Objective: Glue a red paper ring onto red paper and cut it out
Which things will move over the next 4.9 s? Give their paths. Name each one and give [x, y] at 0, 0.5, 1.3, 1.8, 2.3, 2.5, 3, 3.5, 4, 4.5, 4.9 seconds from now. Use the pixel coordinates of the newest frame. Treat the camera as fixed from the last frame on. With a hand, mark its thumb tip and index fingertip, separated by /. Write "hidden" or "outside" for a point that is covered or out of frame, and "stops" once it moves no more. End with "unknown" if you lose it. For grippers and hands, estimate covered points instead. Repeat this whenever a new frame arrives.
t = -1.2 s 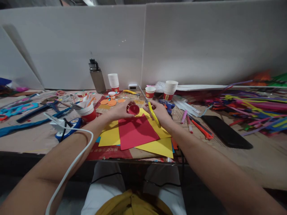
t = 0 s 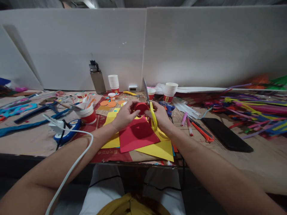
yellow and red handled scissors: [150, 106] [152, 105] [151, 104] [151, 105] [151, 106] [146, 109] [142, 114] stops
red paper ring with red base: [140, 109] [137, 106] [137, 108] [137, 110] [128, 102] [125, 99] stops
left hand: [141, 110]/[141, 104] [137, 106]/[135, 105] [140, 112]/[136, 105] [140, 111]/[139, 109] [130, 101]/[132, 98] [127, 98]/[129, 94] [127, 97]/[129, 92] [128, 100]/[131, 93] stops
right hand: [145, 113]/[143, 104] [143, 106]/[144, 104] [141, 111]/[146, 103] [141, 111]/[146, 102] [143, 110]/[142, 106] [138, 113]/[140, 113] [137, 118]/[140, 122] [136, 119]/[139, 124] [136, 121]/[142, 124] stops

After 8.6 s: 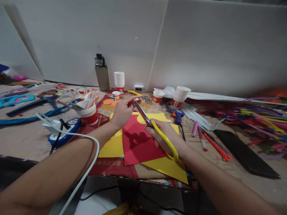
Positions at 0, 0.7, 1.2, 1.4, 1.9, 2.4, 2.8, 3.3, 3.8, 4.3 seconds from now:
right hand: [148, 128]/[148, 133] [148, 129]/[149, 133] [147, 129]/[151, 133] [147, 129]/[151, 133] [147, 129]/[150, 132] [149, 124]/[154, 132] stops

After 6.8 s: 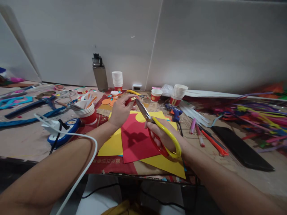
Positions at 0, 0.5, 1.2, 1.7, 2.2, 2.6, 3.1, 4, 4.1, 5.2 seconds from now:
red paper ring with red base: [131, 101] [131, 101] [132, 101] [131, 101] [128, 100] [130, 103] [129, 103] [131, 105] stops
left hand: [135, 100]/[138, 96] [135, 100]/[139, 95] [135, 100]/[139, 95] [136, 100]/[139, 95] [132, 97]/[132, 95] [136, 99]/[134, 99] [134, 100]/[132, 100] [136, 102]/[137, 102] stops
right hand: [147, 123]/[152, 131] [148, 123]/[149, 130] [148, 122]/[146, 130] [148, 123]/[152, 132] [148, 122]/[151, 128] [153, 120]/[150, 116] [154, 121]/[151, 114] [156, 121]/[152, 113] [156, 121]/[152, 113] [157, 121]/[152, 116]

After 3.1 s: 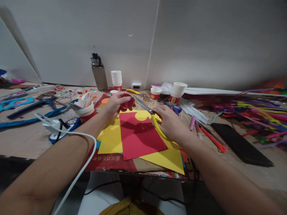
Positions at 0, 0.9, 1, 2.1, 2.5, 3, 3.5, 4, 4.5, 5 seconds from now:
yellow and red handled scissors: [152, 114] [153, 114] [152, 114] [152, 115] [155, 113] [160, 108] [153, 112] [158, 113] [157, 112] [159, 109]
red paper ring with red base: [127, 102] [129, 103] [129, 103] [129, 105] [130, 105] [145, 119] [143, 117] [138, 107] [138, 104] [145, 111]
left hand: [133, 98]/[131, 98] [135, 101]/[135, 100] [134, 100]/[135, 100] [133, 100]/[133, 101] [134, 101]/[136, 101] [146, 117]/[150, 117] [145, 119]/[149, 118] [138, 105]/[137, 103] [139, 106]/[135, 102] [148, 112]/[143, 108]
right hand: [153, 119]/[150, 112] [155, 118]/[151, 111] [155, 118]/[151, 111] [156, 119]/[151, 114] [154, 117]/[150, 114] [148, 117]/[153, 105] [150, 120]/[146, 109] [147, 126]/[144, 114] [148, 123]/[147, 111] [149, 116]/[154, 105]

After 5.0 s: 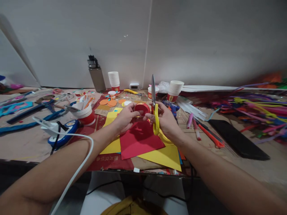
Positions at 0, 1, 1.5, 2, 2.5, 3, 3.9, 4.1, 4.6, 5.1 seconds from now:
yellow and red handled scissors: [155, 108] [152, 107] [154, 106] [148, 117] stops
red paper ring with red base: [141, 110] [144, 116] [130, 106] [127, 99] stops
left hand: [145, 111]/[140, 107] [145, 106]/[149, 109] [125, 93]/[136, 99] [121, 90]/[131, 93] [121, 91]/[134, 93] [122, 92]/[135, 94] [124, 93]/[136, 94] [124, 93]/[136, 94] [124, 92]/[135, 94] [123, 91]/[135, 94]
right hand: [145, 115]/[150, 104] [147, 115]/[149, 103] [146, 113]/[146, 107] [146, 123]/[144, 123] [143, 124]/[143, 125] [142, 125]/[144, 126] [143, 124]/[143, 126] [143, 124]/[143, 126] [143, 125]/[147, 127] [143, 120]/[148, 126]

